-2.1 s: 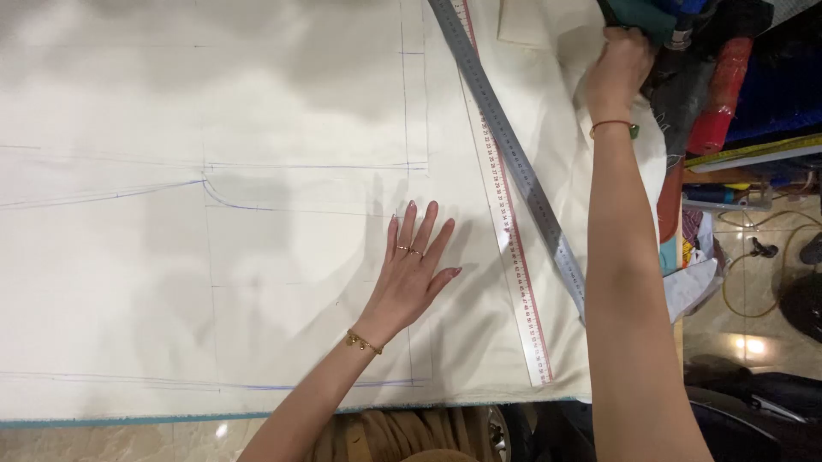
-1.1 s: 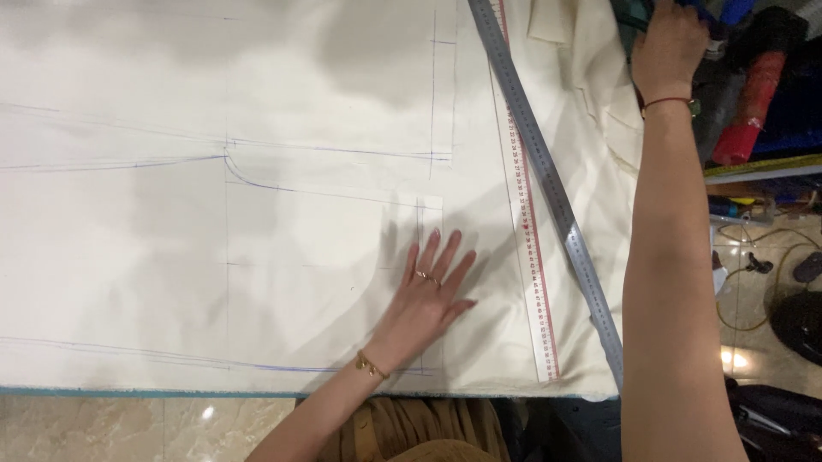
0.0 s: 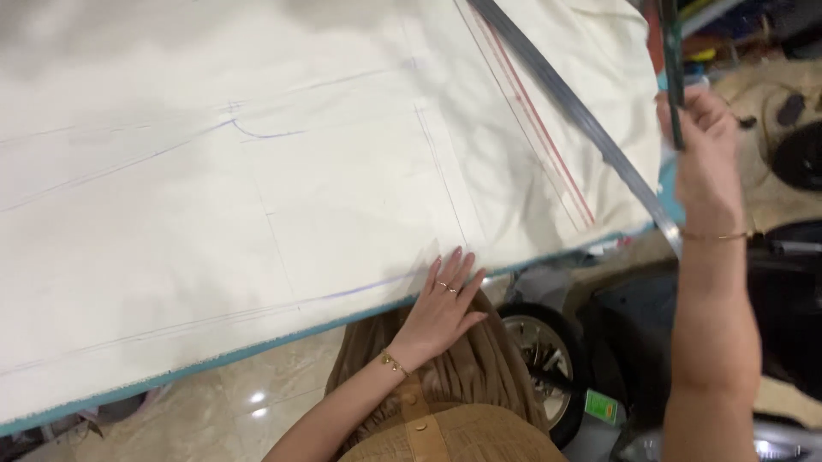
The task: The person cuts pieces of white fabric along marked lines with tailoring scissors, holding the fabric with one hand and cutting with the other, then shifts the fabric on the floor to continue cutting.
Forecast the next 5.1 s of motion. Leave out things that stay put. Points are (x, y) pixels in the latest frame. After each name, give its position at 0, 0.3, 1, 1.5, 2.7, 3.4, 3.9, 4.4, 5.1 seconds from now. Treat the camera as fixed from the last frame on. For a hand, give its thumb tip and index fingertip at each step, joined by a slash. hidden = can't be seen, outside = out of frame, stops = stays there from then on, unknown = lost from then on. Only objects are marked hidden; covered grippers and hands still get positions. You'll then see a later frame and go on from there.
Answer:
green-handled tailoring scissors: (673, 58) (679, 240) (559, 371) (547, 362) (529, 338) (518, 305) (518, 304) (505, 277) (499, 259)
left hand: (486, 318)/(484, 268) (481, 357)/(482, 307) (478, 315)/(487, 285) (479, 300)/(491, 271) stops
right hand: (663, 109)/(664, 110) (661, 288)/(631, 237) (579, 398)/(549, 398) (564, 384)/(531, 356) (534, 359)/(524, 339) (521, 325)/(508, 311) (524, 320)/(506, 317) (509, 292)/(494, 292) (503, 270)/(490, 279)

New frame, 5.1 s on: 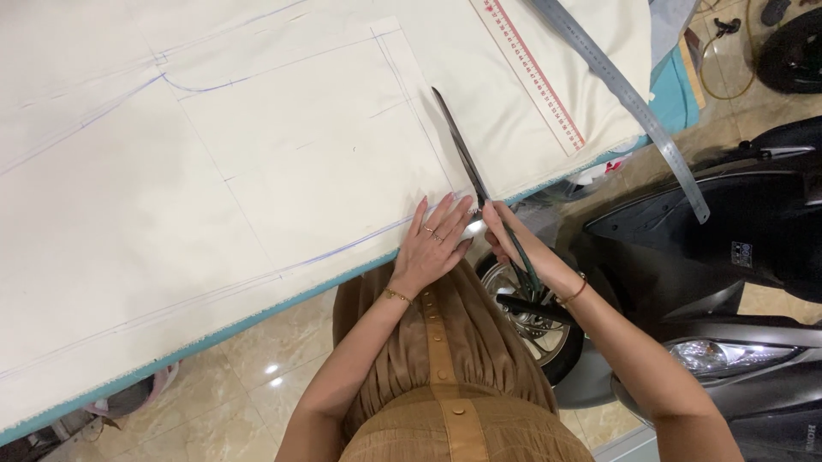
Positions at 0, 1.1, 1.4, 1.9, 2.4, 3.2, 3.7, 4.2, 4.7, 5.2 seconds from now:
green-handled tailoring scissors: (482, 195) (461, 158) (460, 154) (459, 143) (450, 124) (444, 111) (447, 117) (504, 100) (570, 106) (584, 136)
left hand: (468, 241)/(471, 210) (462, 239)/(467, 212) (463, 239)/(466, 211) (463, 239)/(466, 209) (462, 238)/(467, 208) (463, 239)/(468, 209) (464, 238)/(467, 204) (470, 227)/(472, 213) (470, 233)/(461, 222) (483, 228)/(477, 217)
right hand: (487, 206)/(475, 219) (465, 163)/(461, 186) (466, 158)/(459, 182) (461, 145)/(459, 177) (453, 125)/(452, 163) (441, 116)/(451, 152) (449, 118)/(449, 152) (520, 96)/(495, 120) (594, 104)/(573, 125) (608, 129)/(580, 143)

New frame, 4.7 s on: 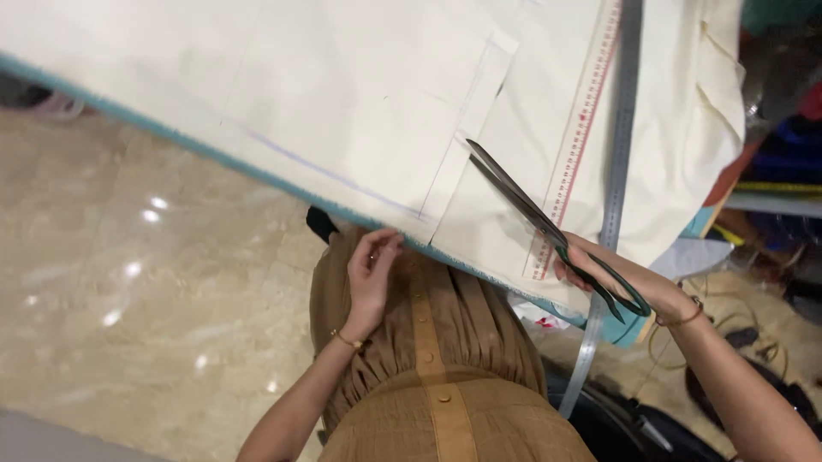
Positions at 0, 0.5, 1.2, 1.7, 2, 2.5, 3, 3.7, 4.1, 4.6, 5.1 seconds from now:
green-handled tailoring scissors: (554, 235) (541, 267) (545, 261) (527, 253) (525, 255) (521, 255) (500, 251) (488, 248) (486, 244) (468, 235) (467, 238)
left hand: (393, 247)/(396, 233) (406, 255)/(412, 244) (423, 239)/(433, 235) (424, 238)/(433, 236) (423, 238)/(433, 236) (423, 237)/(433, 234) (424, 237)/(434, 234) (425, 237)/(435, 234) (425, 236)/(435, 234) (425, 235)/(436, 236) (399, 233)/(401, 224)
right hand: (569, 249)/(542, 251) (560, 279)/(534, 271) (546, 286)/(531, 249) (549, 272)/(527, 256) (545, 275)/(525, 257) (540, 275)/(519, 266) (521, 266)/(498, 266) (507, 263)/(487, 262) (503, 259)/(485, 260) (489, 251)/(473, 252) (482, 254)/(469, 254)

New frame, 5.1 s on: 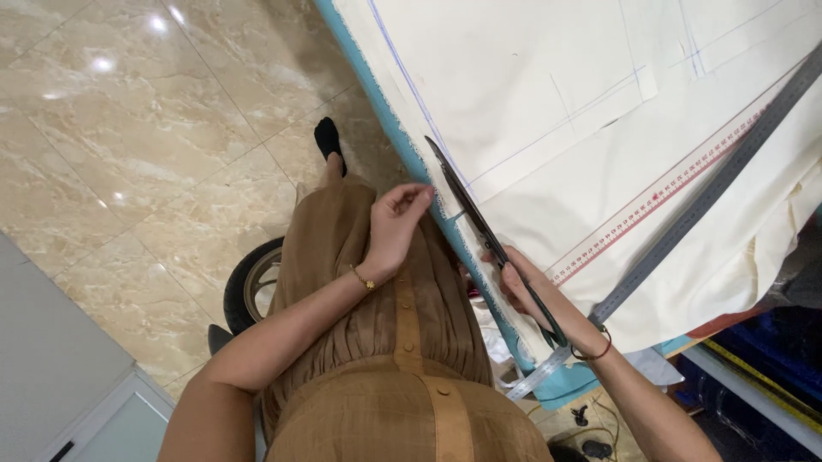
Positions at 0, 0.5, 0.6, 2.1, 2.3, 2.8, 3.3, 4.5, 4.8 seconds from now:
green-handled tailoring scissors: (492, 241) (489, 237) (487, 235) (462, 198) (458, 191) (459, 192) (448, 172) (433, 152) (431, 149)
left hand: (429, 196)/(433, 190) (429, 185)/(432, 176) (427, 180)/(427, 171) (414, 156)/(419, 152) (413, 156)/(420, 153) (413, 158)/(420, 154) (411, 157)/(418, 154) (384, 120)/(390, 116) (384, 119)/(389, 116)
right hand: (502, 265)/(480, 256) (502, 256)/(473, 253) (503, 256)/(472, 251) (474, 218)/(450, 224) (471, 209)/(446, 216) (471, 209)/(453, 220) (460, 188)/(443, 206) (447, 162)/(425, 186) (442, 162)/(425, 187)

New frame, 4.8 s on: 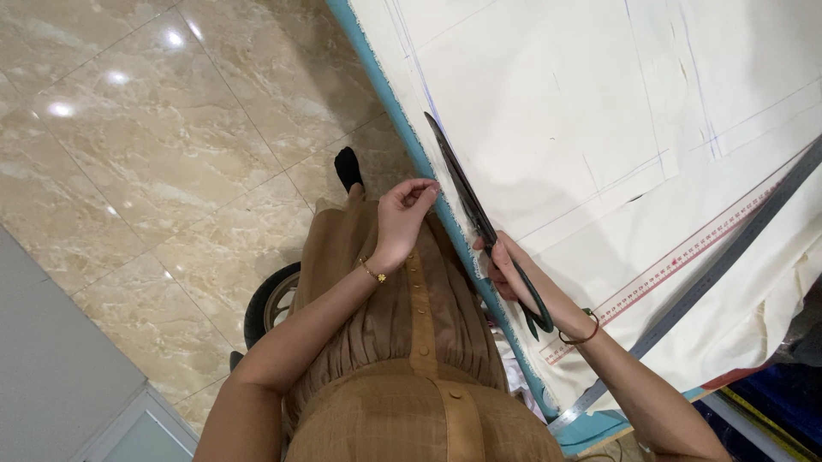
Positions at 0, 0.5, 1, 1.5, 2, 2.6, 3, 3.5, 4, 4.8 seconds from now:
green-handled tailoring scissors: (483, 225) (473, 204) (473, 203) (470, 188) (468, 188) (454, 167) (449, 156) (440, 133) (425, 91) (412, 50)
left hand: (434, 189)/(438, 184) (433, 190)/(438, 186) (426, 163)/(429, 156) (412, 127)/(415, 114) (398, 99)/(394, 87) (392, 91)/(395, 87) stops
right hand: (496, 241)/(473, 254) (486, 218)/(463, 235) (483, 220)/(462, 235) (482, 203)/(458, 219) (479, 201)/(459, 221) (464, 181)/(442, 200) (459, 169)/(439, 191) (449, 142)/(433, 173) (436, 98)/(419, 139) (422, 55)/(412, 107)

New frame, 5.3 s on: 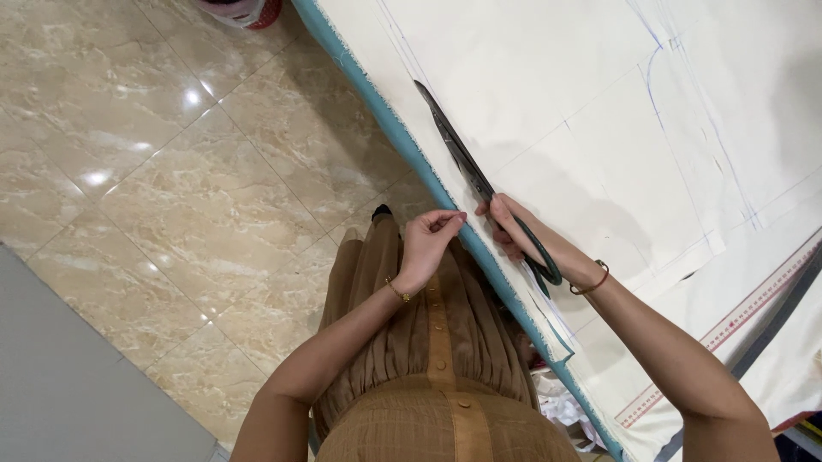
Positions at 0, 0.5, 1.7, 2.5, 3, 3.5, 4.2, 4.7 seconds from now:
green-handled tailoring scissors: (482, 185) (475, 181) (474, 185) (466, 161) (458, 148) (443, 116) (429, 93) (430, 83)
left hand: (461, 217)/(465, 215) (459, 218)/(464, 216) (422, 150)/(399, 106) (421, 146)/(394, 101) (421, 147)/(390, 99) (422, 148)/(389, 99) (396, 94)/(354, 46) (398, 96)/(354, 44)
right hand: (497, 197)/(479, 221) (490, 192)/(476, 218) (485, 198)/(465, 209) (478, 173)/(463, 194) (470, 157)/(458, 184) (455, 127)/(442, 154) (440, 98)/(430, 134) (439, 84)/(430, 123)

